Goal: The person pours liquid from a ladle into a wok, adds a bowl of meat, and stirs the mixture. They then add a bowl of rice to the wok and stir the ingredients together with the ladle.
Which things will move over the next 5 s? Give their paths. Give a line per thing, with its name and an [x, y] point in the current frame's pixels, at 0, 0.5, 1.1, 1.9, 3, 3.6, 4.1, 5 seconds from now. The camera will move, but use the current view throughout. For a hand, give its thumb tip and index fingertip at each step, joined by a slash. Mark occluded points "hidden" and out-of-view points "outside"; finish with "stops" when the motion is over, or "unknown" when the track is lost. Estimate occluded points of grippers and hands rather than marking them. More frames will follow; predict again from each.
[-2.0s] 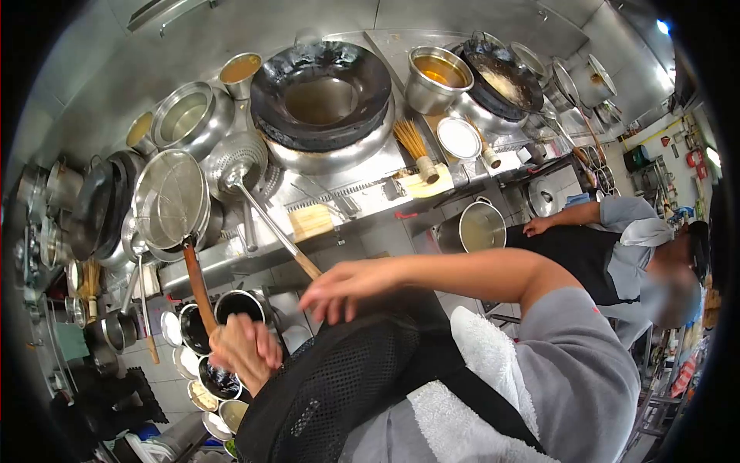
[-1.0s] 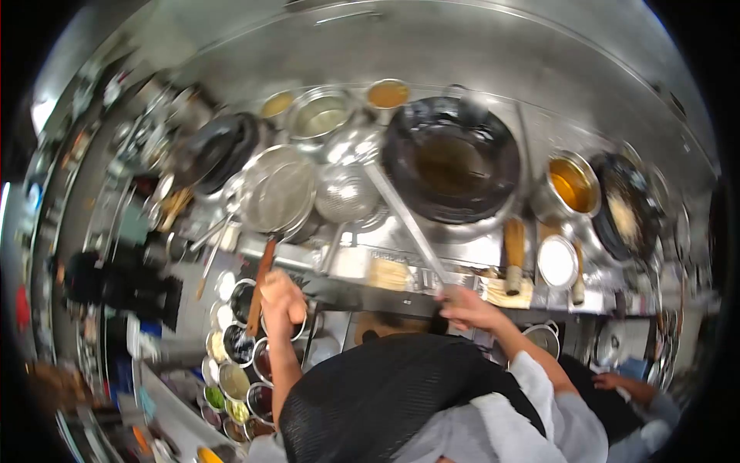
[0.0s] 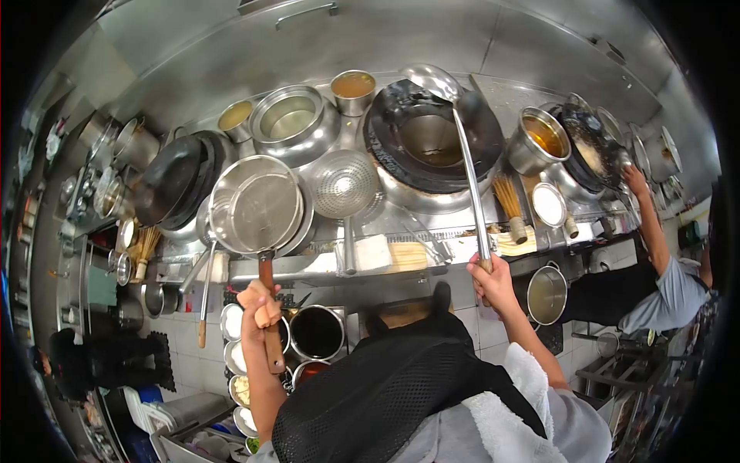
long steel ladle with wooden grip: [465, 147] [505, 131] [541, 137] [519, 146] hidden [269, 132] [428, 133] [590, 143]
black wok with loop handles: [434, 133] [434, 133] [441, 131] [435, 144] [324, 136] [290, 132] [347, 145] [433, 132]
folded orange cloth: [260, 304] [290, 274] [468, 184] [444, 212] [329, 266] [311, 254] [381, 253] [460, 194]
left hand: [266, 298]/[267, 282] [298, 261]/[287, 245] [460, 162]/[467, 171] [438, 186]/[442, 191] [316, 236]/[328, 241] [297, 222]/[316, 211] [381, 230]/[388, 231] [459, 173]/[461, 179]
right hand: [471, 264]/[474, 262] [524, 239]/[524, 235] [569, 228]/[568, 226] [556, 220]/[547, 222] unknown

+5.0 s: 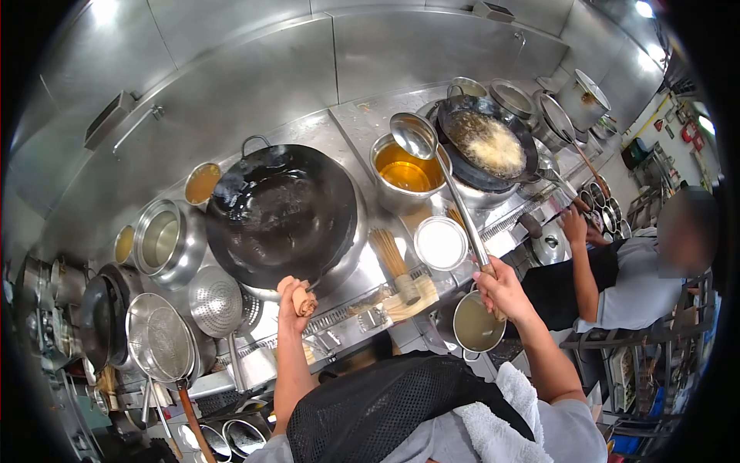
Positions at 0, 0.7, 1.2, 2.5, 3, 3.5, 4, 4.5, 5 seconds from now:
long steel ladle with wooden grip: [450, 182] [434, 168] [364, 207] outside [260, 456] [284, 364] [306, 293] [336, 269] [319, 263]
folded orange cloth: [303, 301] [363, 329] [399, 343] outside outside outside [308, 455] [312, 413] [322, 406]
left hand: [293, 280]/[302, 281] [422, 332]/[417, 319] [405, 348]/[400, 335] outside outside outside [323, 458]/[304, 450] [328, 422]/[309, 409] [338, 408]/[320, 399]
right hand: [476, 274]/[473, 263] [488, 236]/[470, 232] [441, 283]/[426, 279] unknown

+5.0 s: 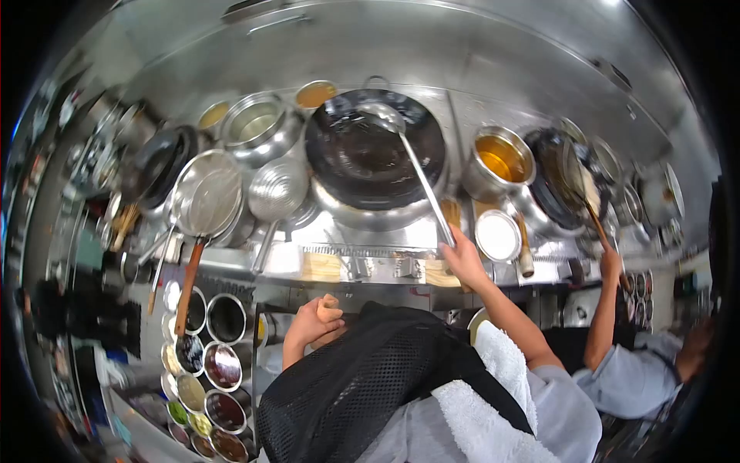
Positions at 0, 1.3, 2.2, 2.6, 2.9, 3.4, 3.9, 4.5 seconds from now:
long steel ladle with wooden grip: [414, 160] [404, 177] [533, 168] [535, 156] [512, 131] [353, 169] [141, 451] outside
folded orange cloth: [328, 310] [293, 388] [428, 310] [390, 340] [357, 364] [297, 401] outside outside
left hand: [342, 319]/[330, 303] [305, 388]/[295, 387] [433, 313]/[429, 300] [437, 308]/[436, 297] [424, 311]/[424, 299] [298, 390]/[297, 389] outside outside
right hand: [444, 241]/[445, 225] [423, 215]/[423, 215] [544, 232]/[544, 231] [542, 238]/[547, 218] [528, 217]/[525, 203] [375, 215]/[373, 199] [195, 417]/[187, 412] outside

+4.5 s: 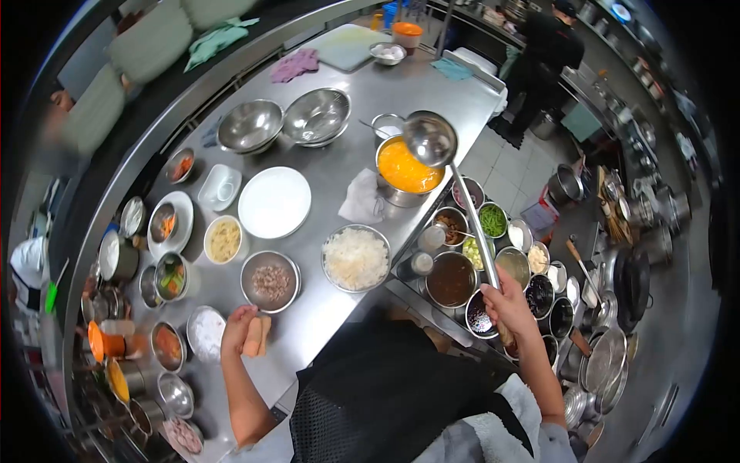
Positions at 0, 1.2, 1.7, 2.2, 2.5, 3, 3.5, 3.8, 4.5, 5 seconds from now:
long steel ladle with wooden grip: [465, 194] [447, 203] [439, 209] [440, 207] [449, 199] [451, 203] [464, 181] [522, 197] [617, 417] outside
small steel meat bowl: [271, 281] [273, 246] [277, 237] [266, 229] [268, 234] [284, 231] [320, 143] [438, 153] [610, 360] [594, 438]
folded orange cloth: [257, 335] [257, 307] [257, 296] [251, 290] [252, 297] [264, 294] [309, 202] [418, 200] [581, 386] [573, 448]
left hand: [258, 305]/[260, 310] [254, 274]/[254, 276] [255, 263]/[256, 265] [248, 256]/[249, 260] [248, 263]/[249, 266] [261, 259]/[259, 265] [312, 168]/[305, 172] [425, 167]/[421, 173] [602, 370]/[596, 370] [590, 441]/[586, 442]
right hand: [483, 287]/[483, 261] [468, 282]/[473, 255] [460, 277]/[461, 253] [472, 260]/[455, 249] [484, 256]/[466, 245] [491, 255]/[466, 244] [521, 250]/[493, 235] [575, 287]/[559, 272] outside outside

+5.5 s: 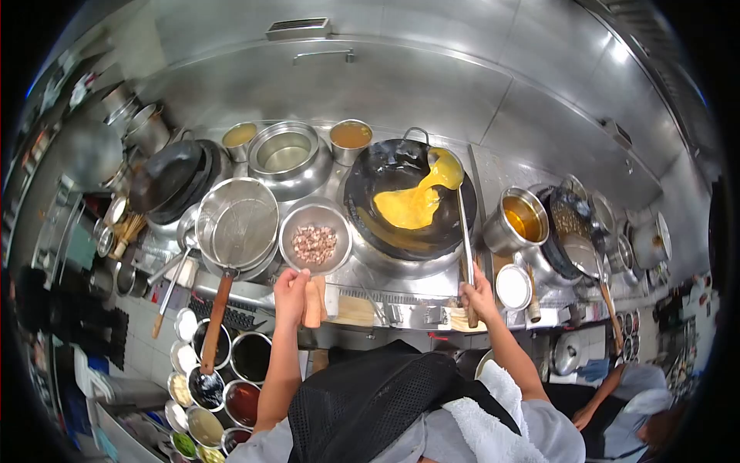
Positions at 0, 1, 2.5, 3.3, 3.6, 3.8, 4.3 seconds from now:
long steel ladle with wooden grip: [462, 218] [439, 243] stops
small steel meat bowl: [314, 238] [327, 223] [363, 214] outside outside stops
folded orange cloth: [314, 301] [325, 285] [360, 270] outside outside outside hidden
left hand: [306, 268]/[306, 279] [315, 250]/[315, 260] [357, 242]/[356, 241] outside outside outside outside
right hand: [463, 282]/[469, 258] [464, 292]/[466, 267] [462, 313]/[458, 296] [416, 315]/[415, 319] [377, 374]/[377, 374] [358, 400]/[359, 397] [438, 311]/[437, 297]

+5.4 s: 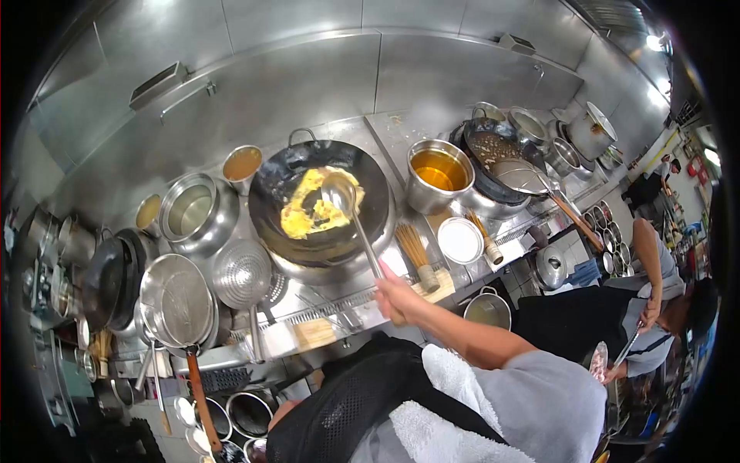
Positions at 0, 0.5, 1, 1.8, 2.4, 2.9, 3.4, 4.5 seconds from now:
long steel ladle with wooden grip: [362, 235] [335, 235] [350, 209] [351, 191] [352, 229] [363, 224] hidden hidden
folded orange cloth: hidden [261, 391] [287, 361] [315, 384] [287, 376] [287, 412] outside outside
left hand: [311, 400]/[311, 397] [246, 383]/[248, 356] [268, 357]/[287, 338] [325, 401]/[323, 382] [287, 373]/[289, 355] [287, 408]/[285, 389] outside outside
right hand: [375, 277]/[377, 258] [361, 282]/[360, 259] [372, 252]/[371, 235] [372, 248]/[372, 225] [392, 265]/[386, 249] [380, 273]/[367, 255] [318, 396]/[304, 380] outside/[323, 454]

